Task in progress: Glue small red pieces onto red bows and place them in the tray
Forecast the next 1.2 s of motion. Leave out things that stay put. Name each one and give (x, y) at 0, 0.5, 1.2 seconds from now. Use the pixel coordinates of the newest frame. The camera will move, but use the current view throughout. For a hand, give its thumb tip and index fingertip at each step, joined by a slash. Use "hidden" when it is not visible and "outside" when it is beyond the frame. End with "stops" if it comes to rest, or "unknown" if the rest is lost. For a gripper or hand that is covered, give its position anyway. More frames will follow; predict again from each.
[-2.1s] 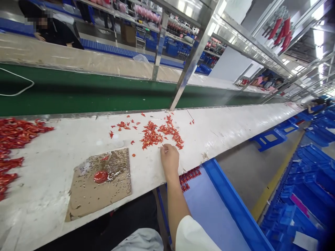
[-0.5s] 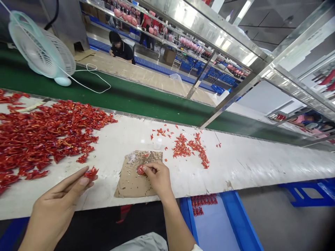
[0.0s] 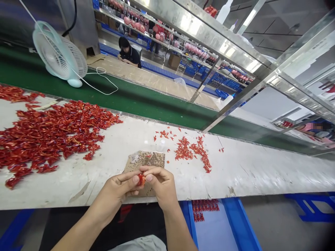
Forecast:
left hand: (140, 177)/(144, 173) (140, 179)/(145, 182) (141, 183)/(146, 186)
right hand: (147, 176)/(145, 175) (144, 182)/(143, 180) (145, 185)/(144, 179)

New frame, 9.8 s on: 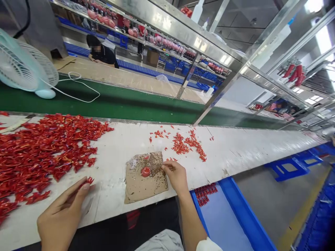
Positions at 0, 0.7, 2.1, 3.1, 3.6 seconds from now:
red bow: (90, 181) (116, 187) (134, 184) (133, 193) (136, 190)
small red piece: (162, 166) (147, 170) (140, 181) hidden hidden
left hand: (88, 183)/(81, 178) (111, 189)/(113, 181) (129, 184)/(134, 179) (132, 188)/(139, 186) (134, 193)/(138, 186)
right hand: (165, 166)/(163, 164) (149, 169)/(147, 169) (143, 177)/(140, 177) (136, 187)/(133, 187) (136, 194)/(139, 181)

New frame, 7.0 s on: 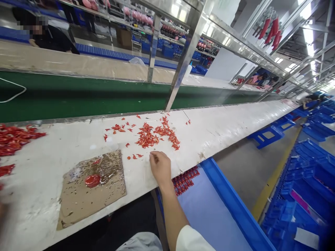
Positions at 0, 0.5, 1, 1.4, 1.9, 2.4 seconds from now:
red bow: hidden hidden hidden outside (9, 235) (17, 236)
small red piece: hidden (135, 157) (117, 166) (79, 187) (70, 190) hidden
right hand: (154, 156)/(151, 154) (138, 157)/(137, 160) (117, 170)/(118, 168) (84, 185)/(80, 186) (71, 189)/(72, 188) (3, 242)/outside

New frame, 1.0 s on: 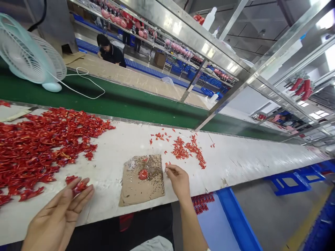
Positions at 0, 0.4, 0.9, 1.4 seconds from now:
red bow: hidden (97, 198) (120, 191) (138, 191)
small red piece: (166, 165) (144, 173) (147, 173) hidden
right hand: (167, 169)/(165, 167) (147, 173)/(144, 172) (149, 172)/(147, 172) (143, 191)/(141, 190)

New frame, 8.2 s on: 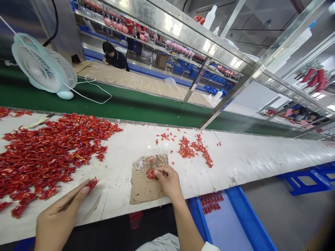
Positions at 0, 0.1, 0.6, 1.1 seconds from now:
red bow: (93, 184) (100, 186) (144, 185) (146, 189)
small red piece: (154, 172) (153, 172) (149, 185) hidden
left hand: (90, 187)/(86, 183) (97, 187)/(96, 182) (141, 184)/(143, 178) (144, 184)/(148, 181)
right hand: (157, 172)/(154, 171) (156, 171)/(154, 172) (152, 182)/(149, 182) (150, 187)/(148, 187)

